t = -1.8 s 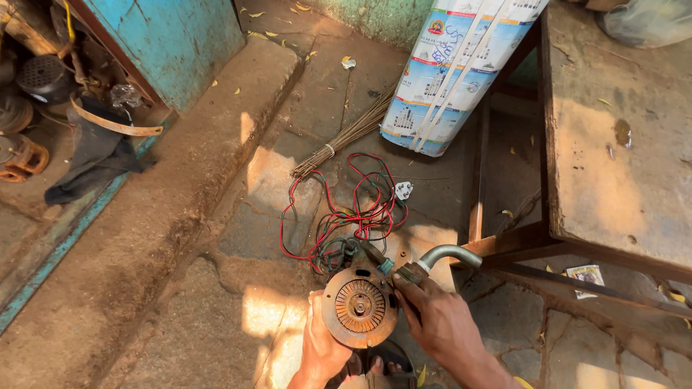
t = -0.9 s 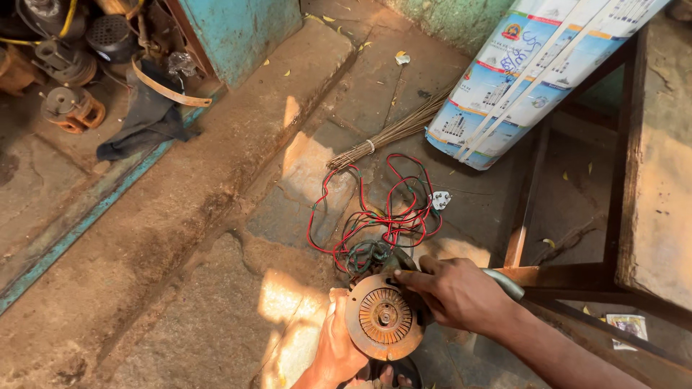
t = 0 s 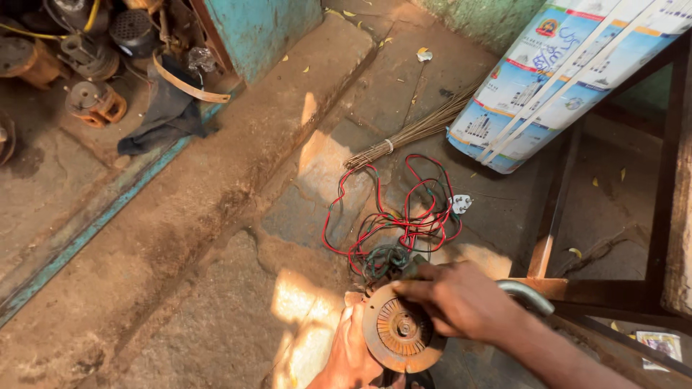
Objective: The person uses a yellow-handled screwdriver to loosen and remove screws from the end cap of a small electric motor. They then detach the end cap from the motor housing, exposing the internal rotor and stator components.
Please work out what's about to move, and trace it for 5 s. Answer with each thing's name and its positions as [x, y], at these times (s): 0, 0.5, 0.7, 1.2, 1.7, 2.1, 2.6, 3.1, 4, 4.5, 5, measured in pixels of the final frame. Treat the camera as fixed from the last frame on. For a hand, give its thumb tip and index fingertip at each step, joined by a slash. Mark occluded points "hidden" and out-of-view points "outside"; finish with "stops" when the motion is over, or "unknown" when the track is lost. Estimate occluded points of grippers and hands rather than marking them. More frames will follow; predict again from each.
folded yellow sandpaper strip: hidden hidden hidden hidden hidden hidden hidden [375, 316] [440, 295] hidden hidden
left hand: [394, 331]/[379, 296] [391, 333]/[377, 297] [391, 331]/[376, 294] [391, 331]/[377, 296] [394, 329]/[378, 291] [394, 334]/[376, 302] [393, 332]/[375, 293] [376, 322]/[374, 292] [389, 314]/[376, 266] [395, 288]/[390, 269] [393, 287]/[387, 268]
right hand: [425, 308]/[394, 282] [419, 299]/[388, 285] [416, 297]/[386, 279] [412, 294]/[385, 282] [423, 310]/[382, 295] [413, 320]/[381, 301] [400, 328]/[372, 306] [376, 332]/[382, 303] [453, 308]/[444, 280] [453, 286]/[424, 272] [454, 290]/[425, 274]

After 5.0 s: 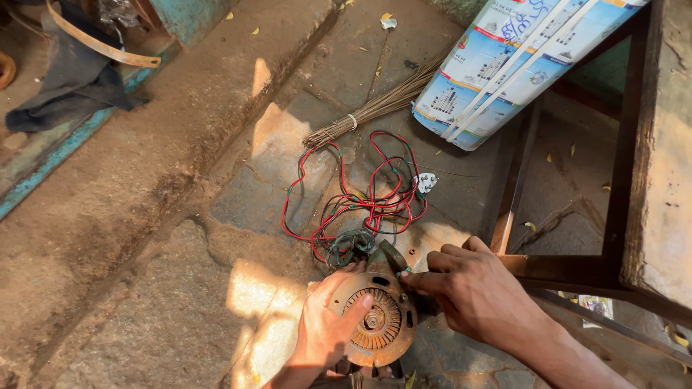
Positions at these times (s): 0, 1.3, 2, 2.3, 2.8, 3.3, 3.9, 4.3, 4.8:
folded yellow sandpaper strip: hidden hidden hidden hidden hidden hidden [355, 271] [337, 296] [338, 305]
left hand: [369, 297]/[361, 275] [373, 301]/[364, 284] [372, 304]/[366, 287] [371, 303]/[366, 285] [377, 311]/[370, 293] [377, 310]/[369, 290] [352, 273]/[352, 260] [359, 295]/[339, 289] [365, 293]/[346, 298]
right hand: [434, 296]/[402, 280] [421, 306]/[393, 277] [400, 306]/[379, 275] [407, 310]/[386, 278] [415, 314]/[391, 282] [403, 316]/[386, 283] [378, 286]/[368, 253] [394, 263]/[399, 250] [386, 287]/[389, 247]

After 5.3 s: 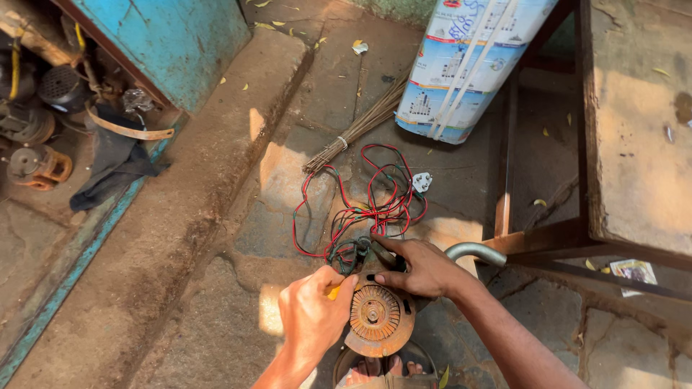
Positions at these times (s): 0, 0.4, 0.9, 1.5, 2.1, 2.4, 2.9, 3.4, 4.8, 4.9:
folded yellow sandpaper strip: [334, 292] [338, 288] [341, 286] [333, 292] [331, 291] [336, 291] [329, 294] [339, 293] [357, 288] [352, 290]
left hand: [354, 276]/[342, 283] [353, 276]/[340, 284] [355, 277]/[341, 283] [357, 275]/[342, 282] [354, 278]/[338, 286] [354, 276]/[340, 282] [354, 277]/[340, 285] [354, 276]/[337, 286] [378, 277]/[359, 280] [377, 279]/[358, 282]
right hand: [378, 281]/[373, 232] [383, 285]/[374, 232] [395, 275]/[373, 230] [393, 275]/[371, 230] [396, 274]/[374, 232] stops

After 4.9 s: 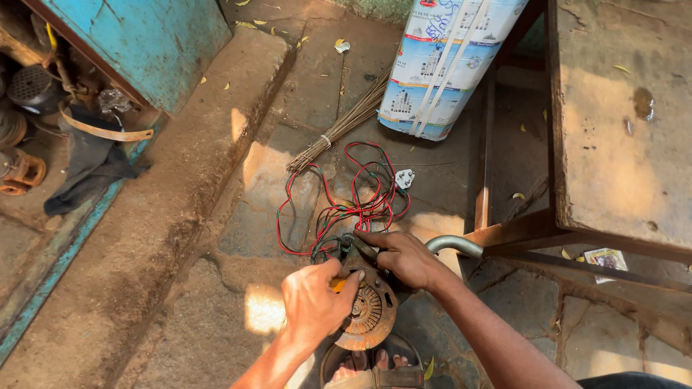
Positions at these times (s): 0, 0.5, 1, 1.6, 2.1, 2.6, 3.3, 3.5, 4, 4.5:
folded yellow sandpaper strip: [338, 285] [317, 289] [294, 334] [312, 344] [309, 343] [313, 353] [338, 346] [324, 351] [317, 351] [309, 347]
left hand: [364, 273]/[345, 277] [340, 280]/[325, 283] [318, 329]/[302, 329] [334, 336]/[316, 343] [336, 336]/[320, 342] [337, 338]/[318, 346] [345, 343]/[324, 353] [344, 341]/[327, 347] [335, 341]/[314, 350] [336, 337]/[319, 340]
right hand: [383, 263]/[359, 231] [381, 260]/[357, 230] [377, 257]/[356, 229] [380, 257]/[360, 231] [379, 259]/[362, 233] [381, 259]/[359, 232] [352, 276]/[352, 235] stops

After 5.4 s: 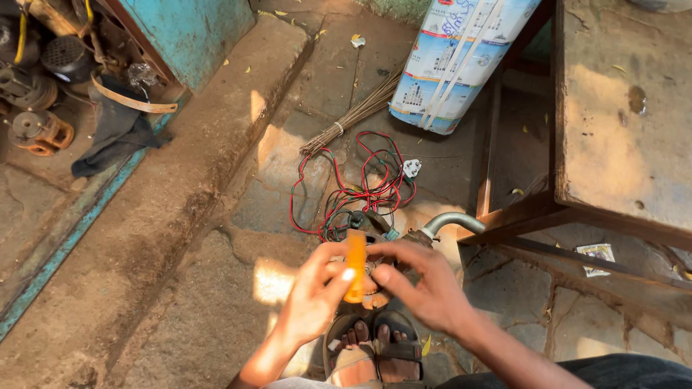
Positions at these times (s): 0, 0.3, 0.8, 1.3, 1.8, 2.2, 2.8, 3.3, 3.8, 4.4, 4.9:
folded yellow sandpaper strip: [355, 266] [404, 254] hidden hidden hidden hidden hidden hidden hidden hidden hidden
left hand: [351, 274]/[353, 258] [346, 248]/[331, 230] [348, 238]/[342, 229] [349, 237]/[343, 228] [348, 238]/[343, 231] stops
right hand: [379, 275]/[375, 253] [416, 257]/[408, 257] [402, 278]/[393, 261] [396, 260]/[398, 249] [395, 267]/[391, 260] [392, 279]/[391, 271] [392, 281]/[392, 273] [401, 275]/[401, 268] [400, 273]/[398, 265] [391, 289]/[390, 281] [388, 291]/[388, 282]

